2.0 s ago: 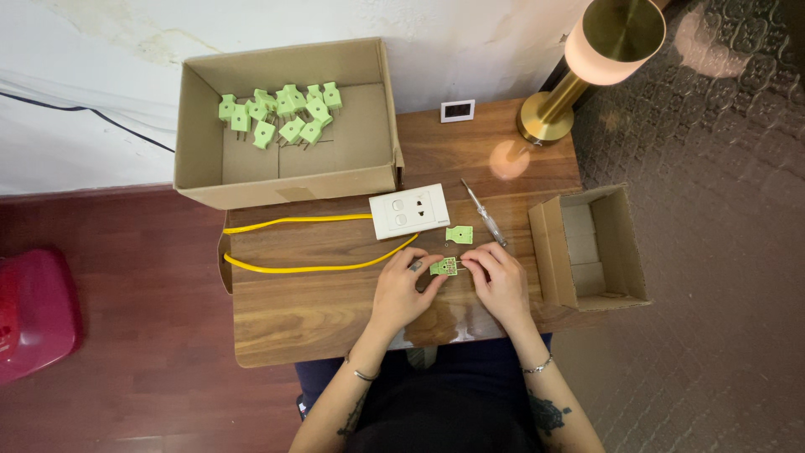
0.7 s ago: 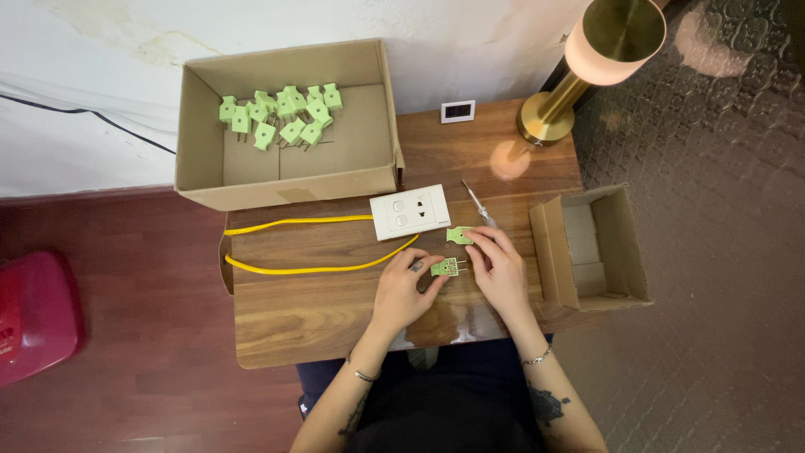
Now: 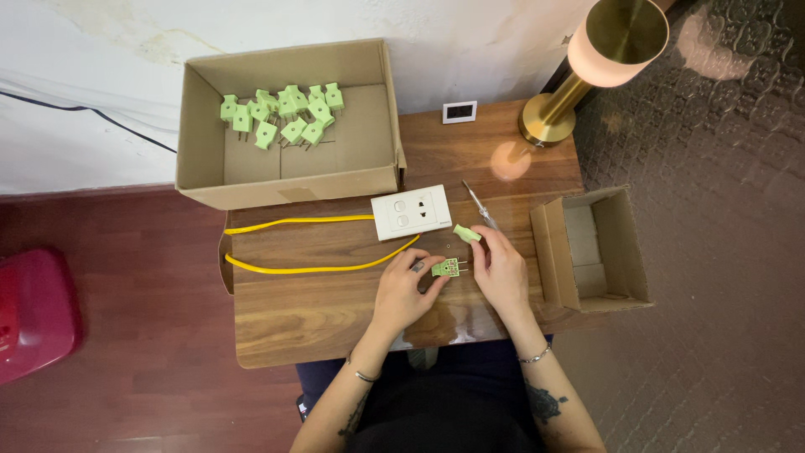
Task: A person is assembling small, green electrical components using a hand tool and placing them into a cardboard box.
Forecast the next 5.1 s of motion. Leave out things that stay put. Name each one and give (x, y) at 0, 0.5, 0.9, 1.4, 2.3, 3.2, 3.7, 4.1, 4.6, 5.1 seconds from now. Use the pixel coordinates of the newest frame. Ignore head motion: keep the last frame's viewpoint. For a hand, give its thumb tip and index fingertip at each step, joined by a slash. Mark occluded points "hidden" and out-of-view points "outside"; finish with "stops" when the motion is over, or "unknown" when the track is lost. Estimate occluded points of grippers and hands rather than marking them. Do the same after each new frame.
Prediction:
green plug cover: (467, 234) (463, 237) (463, 239) (454, 259) (446, 267) (448, 270) stops
left hand: (445, 279)/(444, 263) (444, 279)/(443, 262) (444, 279)/(443, 262) (442, 283)/(441, 250) (432, 280)/(443, 255) (446, 277)/(445, 268) (436, 283)/(437, 273) (431, 271)/(445, 255) (424, 269)/(431, 260) (427, 264)/(426, 259)
right hand: (474, 243)/(471, 231) (468, 245)/(471, 228) (463, 249)/(471, 231) (457, 270)/(458, 249) (449, 277)/(449, 259) (453, 277)/(453, 266) stops

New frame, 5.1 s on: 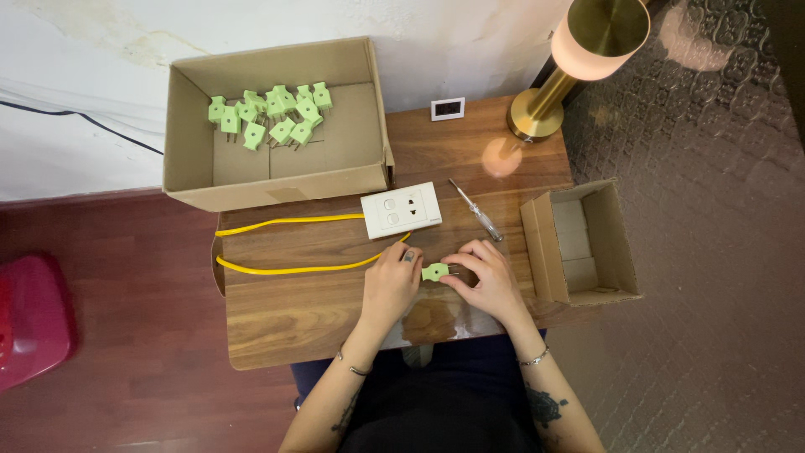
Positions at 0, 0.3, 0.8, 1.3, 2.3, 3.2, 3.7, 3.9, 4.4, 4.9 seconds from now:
green plug body with metal prongs: (435, 272) (436, 272) (440, 269) (442, 268) (440, 270) (440, 271) (444, 271) (437, 263) (435, 247) (435, 249)
green plug cover: (435, 273) (436, 273) (440, 271) (442, 270) (440, 271) (440, 272) (444, 272) (438, 264) (436, 248) (437, 249)
left hand: (417, 261)/(417, 257) (413, 264)/(412, 258) (430, 279)/(430, 273) (434, 278)/(435, 272) (426, 283)/(436, 270) (424, 284)/(434, 272) (430, 283)/(438, 271) (432, 276)/(433, 260) (433, 260)/(433, 248) (434, 262)/(432, 248)
right hand: (441, 278)/(445, 263) (441, 277)/(444, 261) (441, 277)/(444, 260) (441, 277)/(444, 260) (440, 276)/(444, 260) (439, 281)/(441, 259) (444, 277)/(444, 258) (463, 253)/(456, 243) (454, 257)/(450, 256) (452, 256)/(452, 256)

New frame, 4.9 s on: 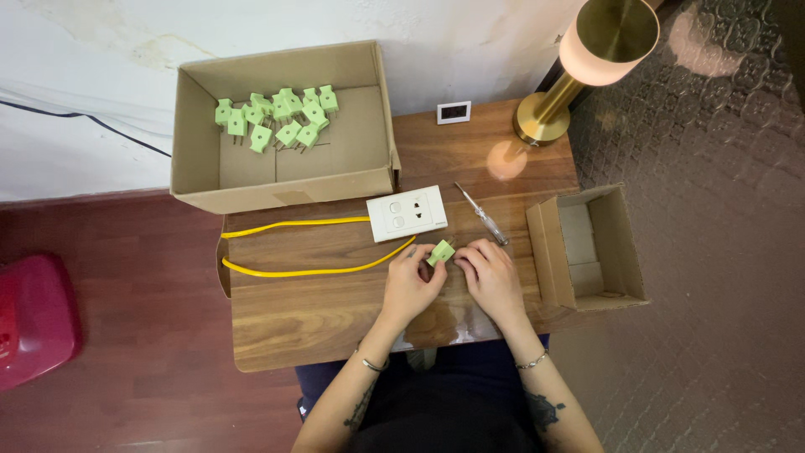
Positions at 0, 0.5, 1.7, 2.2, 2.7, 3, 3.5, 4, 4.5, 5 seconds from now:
clear-handled tester screwdriver: (482, 215) (482, 215) (482, 215) (481, 216) (477, 240) (481, 268) (472, 272) stops
right hand: (457, 260)/(457, 260) (457, 257)/(457, 257) (464, 252)/(470, 241) (481, 231)/(492, 221) (483, 254)/(489, 247) (489, 282)/(491, 273) (482, 285)/(480, 279) (481, 287)/(478, 281) (474, 287)/(480, 274) (476, 283)/(476, 267)

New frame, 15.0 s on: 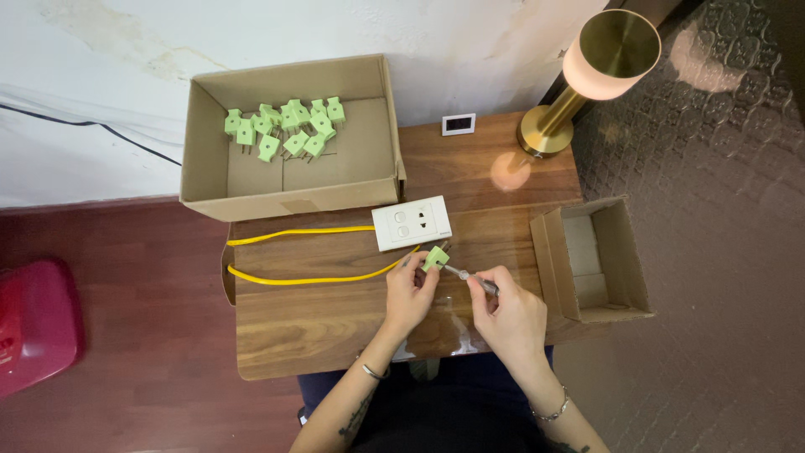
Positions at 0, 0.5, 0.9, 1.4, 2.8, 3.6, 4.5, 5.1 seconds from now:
clear-handled tester screwdriver: (468, 277) (477, 281) (493, 253) (468, 226) stops
left hand: (432, 268)/(433, 259) (436, 268)/(438, 262) (434, 270)/(436, 261) (437, 272)/(438, 263) (590, 304)/(586, 307) (577, 301)/(581, 303) (583, 311)/(587, 314) (585, 310)/(591, 312)
right hand: (470, 284)/(479, 284) (483, 288)/(488, 287) (494, 261)/(502, 256) (467, 239)/(477, 234) (475, 235)/(483, 237) (473, 236)/(483, 233) (492, 236)/(493, 231) (495, 239)/(492, 235)

